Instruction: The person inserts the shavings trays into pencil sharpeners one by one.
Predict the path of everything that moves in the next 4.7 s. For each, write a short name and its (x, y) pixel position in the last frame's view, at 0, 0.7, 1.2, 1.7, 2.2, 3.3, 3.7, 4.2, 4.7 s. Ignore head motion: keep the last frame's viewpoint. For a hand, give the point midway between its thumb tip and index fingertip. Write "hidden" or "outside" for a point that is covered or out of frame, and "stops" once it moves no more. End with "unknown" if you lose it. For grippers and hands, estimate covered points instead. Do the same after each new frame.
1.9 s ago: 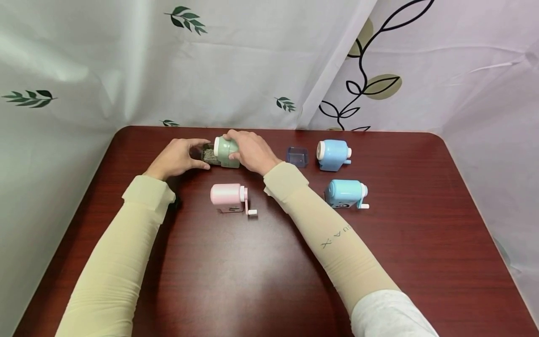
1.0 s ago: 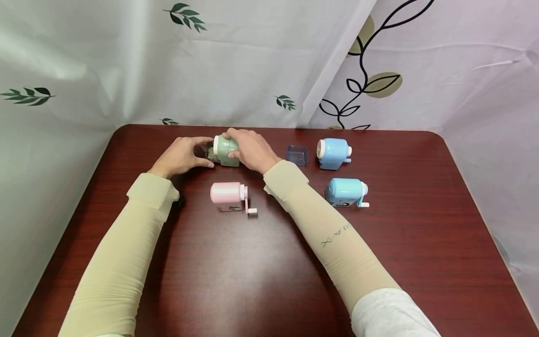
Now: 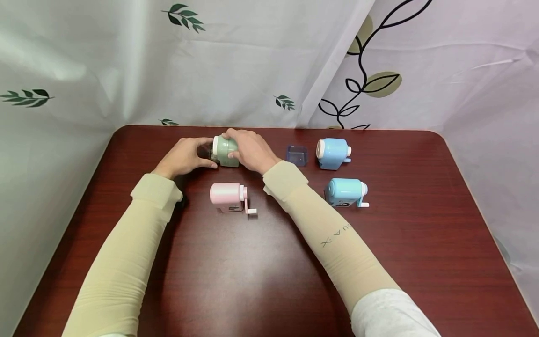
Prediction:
left hand: (212, 153) (214, 155) (215, 156) (217, 155) (218, 156) (215, 160) (216, 159) (214, 159) (200, 150)
right hand: (219, 145) (219, 146) (219, 146) (219, 146) (218, 146) (215, 146) (215, 146) (214, 146) (228, 132)

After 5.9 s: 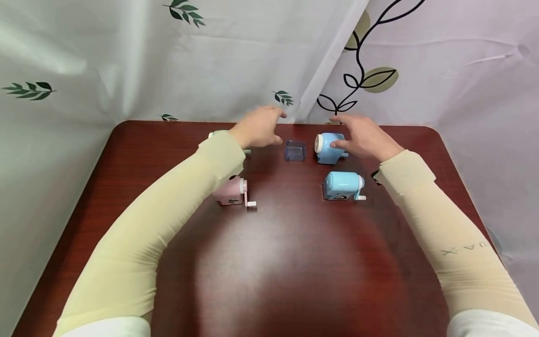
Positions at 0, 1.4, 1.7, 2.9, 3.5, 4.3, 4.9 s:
translucent blue shavings tray: (295, 151) (297, 152) (297, 151) (298, 147) (304, 152) (310, 153) (313, 153)
left hand: (280, 126) (286, 155) (285, 152) (287, 146) (294, 150) (301, 152) (306, 151)
right hand: (330, 131) (326, 139) (327, 138) (326, 142) stops

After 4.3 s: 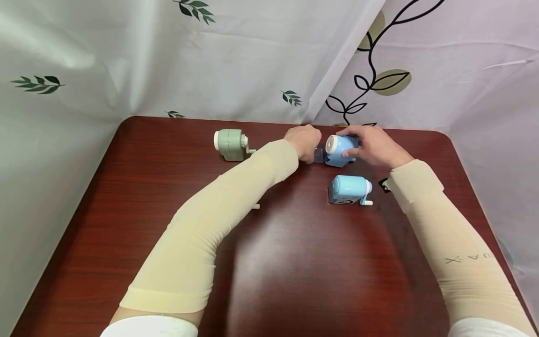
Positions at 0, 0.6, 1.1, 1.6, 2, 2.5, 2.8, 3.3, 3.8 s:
left hand: (309, 153) (313, 153) (316, 152) (321, 153) (323, 150) (325, 150) stops

